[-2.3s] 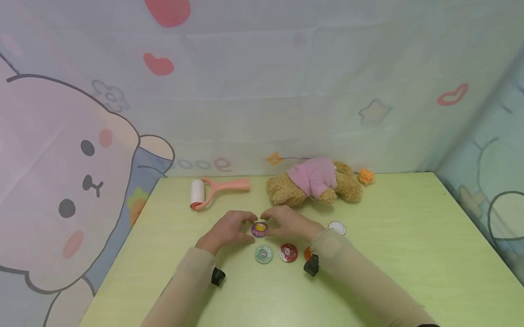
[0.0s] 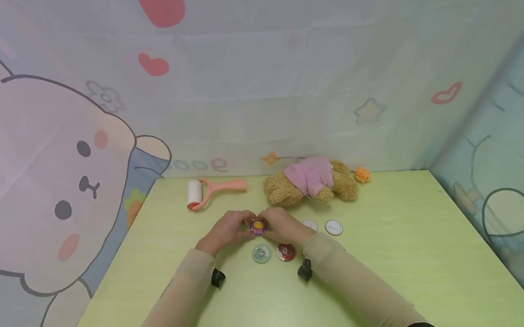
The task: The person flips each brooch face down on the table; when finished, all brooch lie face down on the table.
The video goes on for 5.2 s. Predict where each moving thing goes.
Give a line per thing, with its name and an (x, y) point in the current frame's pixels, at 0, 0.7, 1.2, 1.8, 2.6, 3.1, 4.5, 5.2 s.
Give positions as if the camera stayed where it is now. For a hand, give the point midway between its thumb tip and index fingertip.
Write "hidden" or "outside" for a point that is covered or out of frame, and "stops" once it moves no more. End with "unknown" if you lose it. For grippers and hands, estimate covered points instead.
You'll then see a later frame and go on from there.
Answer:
left hand: (254, 224) (253, 222) (251, 221) (252, 219) (252, 219) (252, 214) (252, 219) (254, 221)
right hand: (258, 224) (259, 223) (257, 223) (257, 220) (257, 216) (256, 213) (256, 217) (258, 218)

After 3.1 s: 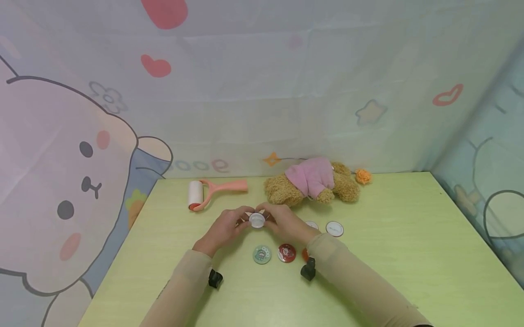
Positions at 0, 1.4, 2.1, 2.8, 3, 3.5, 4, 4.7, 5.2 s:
left hand: (253, 214) (253, 220) (254, 221) (255, 225) (255, 226) (255, 226) (254, 225) (255, 225) (260, 220)

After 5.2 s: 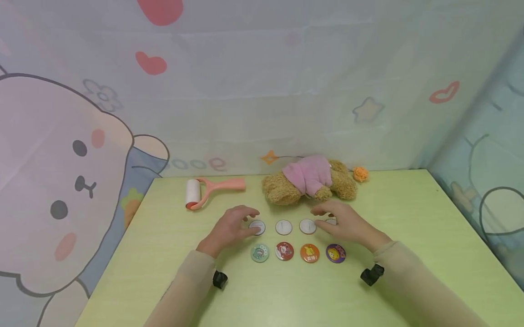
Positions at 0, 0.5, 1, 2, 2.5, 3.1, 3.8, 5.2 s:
left hand: (258, 219) (287, 226) (307, 235) (322, 247) (324, 251) (325, 251) (327, 249) (329, 245)
right hand: (308, 215) (323, 225) (331, 238) (333, 248) stops

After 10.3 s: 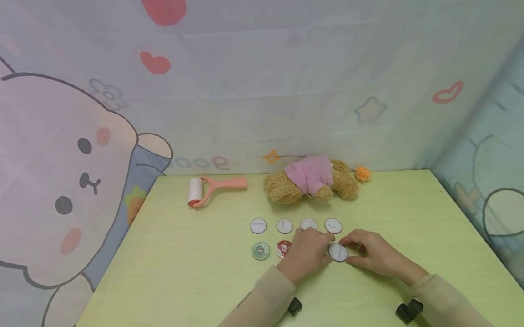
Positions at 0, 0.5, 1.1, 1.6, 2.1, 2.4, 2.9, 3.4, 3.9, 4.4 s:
left hand: (324, 246) (325, 244) (326, 238) (306, 237) (299, 242) (301, 244) (300, 245) (302, 245) stops
right hand: (335, 247) (336, 244) (336, 242) (330, 237) (313, 243) (310, 247) (308, 247) (307, 247) (305, 244) (304, 243)

